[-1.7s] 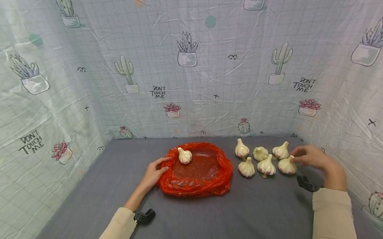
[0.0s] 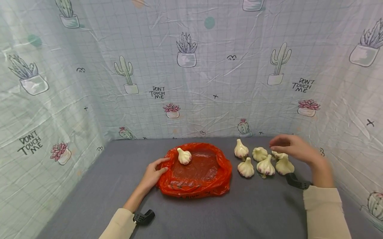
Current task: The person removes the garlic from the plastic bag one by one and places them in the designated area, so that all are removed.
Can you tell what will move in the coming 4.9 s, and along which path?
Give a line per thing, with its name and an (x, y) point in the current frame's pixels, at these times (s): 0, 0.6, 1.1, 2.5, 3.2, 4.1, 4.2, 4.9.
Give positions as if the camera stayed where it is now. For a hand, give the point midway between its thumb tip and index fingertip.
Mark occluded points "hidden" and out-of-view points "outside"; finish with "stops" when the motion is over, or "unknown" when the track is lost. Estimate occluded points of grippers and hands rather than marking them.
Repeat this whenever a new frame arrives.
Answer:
right hand: (270, 147) (256, 144) (252, 143) (242, 143) (239, 144) (238, 147) stops

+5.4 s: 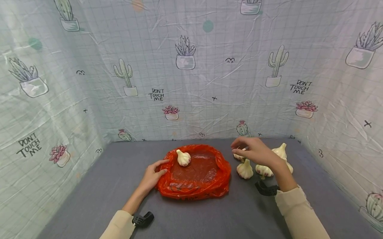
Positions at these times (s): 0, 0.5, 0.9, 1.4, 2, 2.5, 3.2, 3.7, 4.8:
right hand: (231, 151) (228, 153) (226, 154) (225, 156) (220, 158) (209, 160) (189, 154) (179, 150) (175, 153)

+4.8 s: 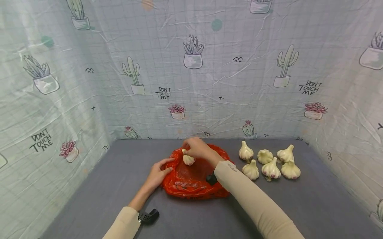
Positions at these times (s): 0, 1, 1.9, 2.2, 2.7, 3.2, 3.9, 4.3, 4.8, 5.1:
white garlic bulb: (189, 159) (191, 162) (193, 163) (191, 161) (191, 157) (194, 153) (202, 152) (209, 154) (221, 155) (225, 157)
right hand: (181, 152) (184, 156) (186, 159) (185, 158) (185, 152) (189, 148) (200, 147) (208, 150) (220, 151) (226, 151)

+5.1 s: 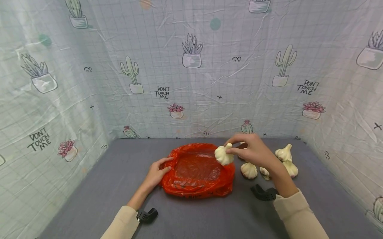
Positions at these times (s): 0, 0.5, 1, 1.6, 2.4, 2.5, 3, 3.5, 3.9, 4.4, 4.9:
white garlic bulb: (224, 155) (229, 157) (238, 162) (248, 171) (253, 185) (254, 187) stops
right hand: (224, 150) (232, 153) (240, 157) (251, 167) (254, 180) (254, 182) (254, 185) (254, 186) (254, 185) stops

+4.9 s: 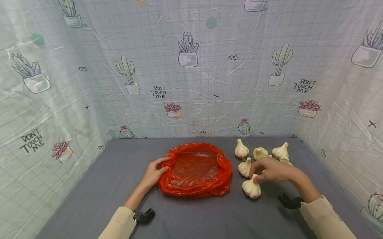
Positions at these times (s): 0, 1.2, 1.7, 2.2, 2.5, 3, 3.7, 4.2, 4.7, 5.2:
right hand: (253, 182) (254, 181) (254, 181) (254, 181) (255, 180) (255, 179) (256, 176) stops

